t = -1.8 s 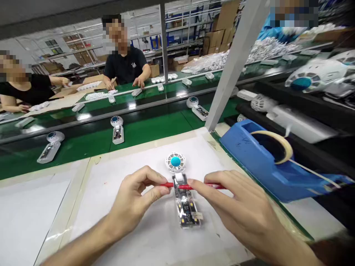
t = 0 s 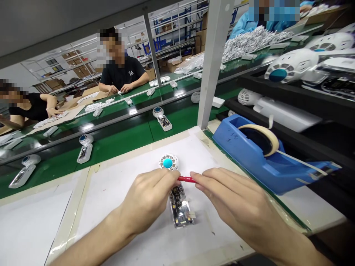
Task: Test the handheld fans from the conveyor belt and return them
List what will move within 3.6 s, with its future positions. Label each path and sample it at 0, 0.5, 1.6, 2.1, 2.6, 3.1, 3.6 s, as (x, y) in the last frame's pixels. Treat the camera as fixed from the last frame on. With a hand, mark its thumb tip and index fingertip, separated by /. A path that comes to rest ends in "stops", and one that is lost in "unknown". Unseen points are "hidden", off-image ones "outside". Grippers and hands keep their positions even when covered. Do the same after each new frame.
red pen: (194, 180) (197, 172) hidden (204, 149) hidden hidden hidden
white handheld fan with blue center: (162, 119) (162, 119) (105, 126) (87, 117) (42, 93) (38, 96) (28, 93)
white handheld fan with blue center: (212, 100) (212, 100) (177, 102) (143, 44) (122, 79) (118, 88) (123, 90)
left hand: (173, 181)/(182, 180) (180, 170)/(185, 175) (113, 126)/(114, 127) unknown
right hand: (205, 184)/(192, 178) (203, 174)/(190, 175) (174, 107)/(179, 103) (140, 62)/(139, 63) (118, 102)/(121, 68) (117, 105)/(123, 84) (121, 101)/(126, 95)

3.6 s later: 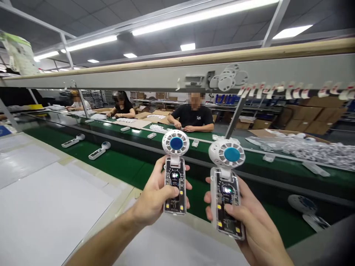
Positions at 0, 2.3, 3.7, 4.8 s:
white handheld fan with blue center: (175, 170) (120, 175) (160, 172) (112, 158)
white handheld fan with blue center: (227, 186) (192, 186) (126, 162) (126, 162)
white handheld fan with blue center: (310, 212) (310, 212) (208, 182) (267, 189)
left hand: (184, 188)/(176, 160) (154, 169)/(148, 170) (166, 163)/(164, 161) outside
right hand: (220, 194)/(216, 174) (185, 177)/(194, 180) (204, 190)/(208, 191) (255, 199)/(248, 183)

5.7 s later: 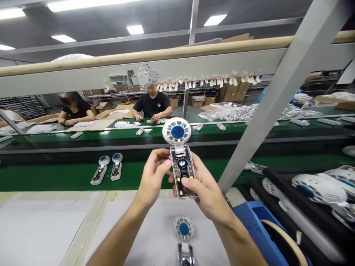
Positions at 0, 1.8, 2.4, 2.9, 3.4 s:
white handheld fan with blue center: (181, 157) (138, 164) (124, 175) stops
white handheld fan with blue center: (255, 168) (216, 168) (166, 173) (162, 167) (160, 167)
left hand: (170, 159)/(170, 154) (145, 157)/(142, 156) (172, 192)/(168, 169) (166, 186)/(162, 167) (164, 184)/(161, 166)
right hand: (180, 177)/(178, 151) (192, 165)/(196, 160) (173, 148)/(176, 142) outside outside

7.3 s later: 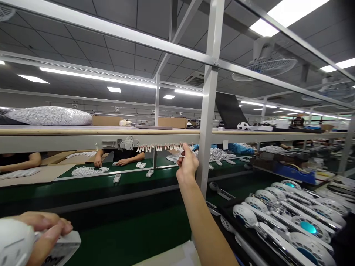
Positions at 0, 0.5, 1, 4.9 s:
white handheld fan with blue center: hidden (97, 237) outside outside
right hand: (184, 142)/(184, 149) outside outside (133, 148)/(130, 159)

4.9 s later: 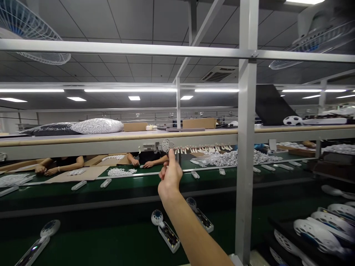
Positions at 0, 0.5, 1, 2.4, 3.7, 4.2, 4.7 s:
white handheld fan with blue center: (165, 231) (165, 231) (152, 226) (158, 206) (153, 204) hidden hidden
white handheld fan with blue center: (200, 214) (188, 212) (178, 216) (183, 200) (188, 193) (190, 202) (192, 210)
right hand: (168, 151)/(166, 161) (181, 211)/(184, 209) (175, 216)/(177, 218) (181, 215)/(178, 192) (183, 215)/(181, 192) unknown

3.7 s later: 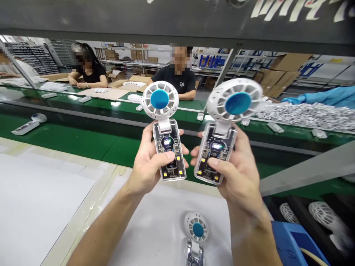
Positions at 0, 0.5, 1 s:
white handheld fan with blue center: (225, 132) (219, 142) (215, 150)

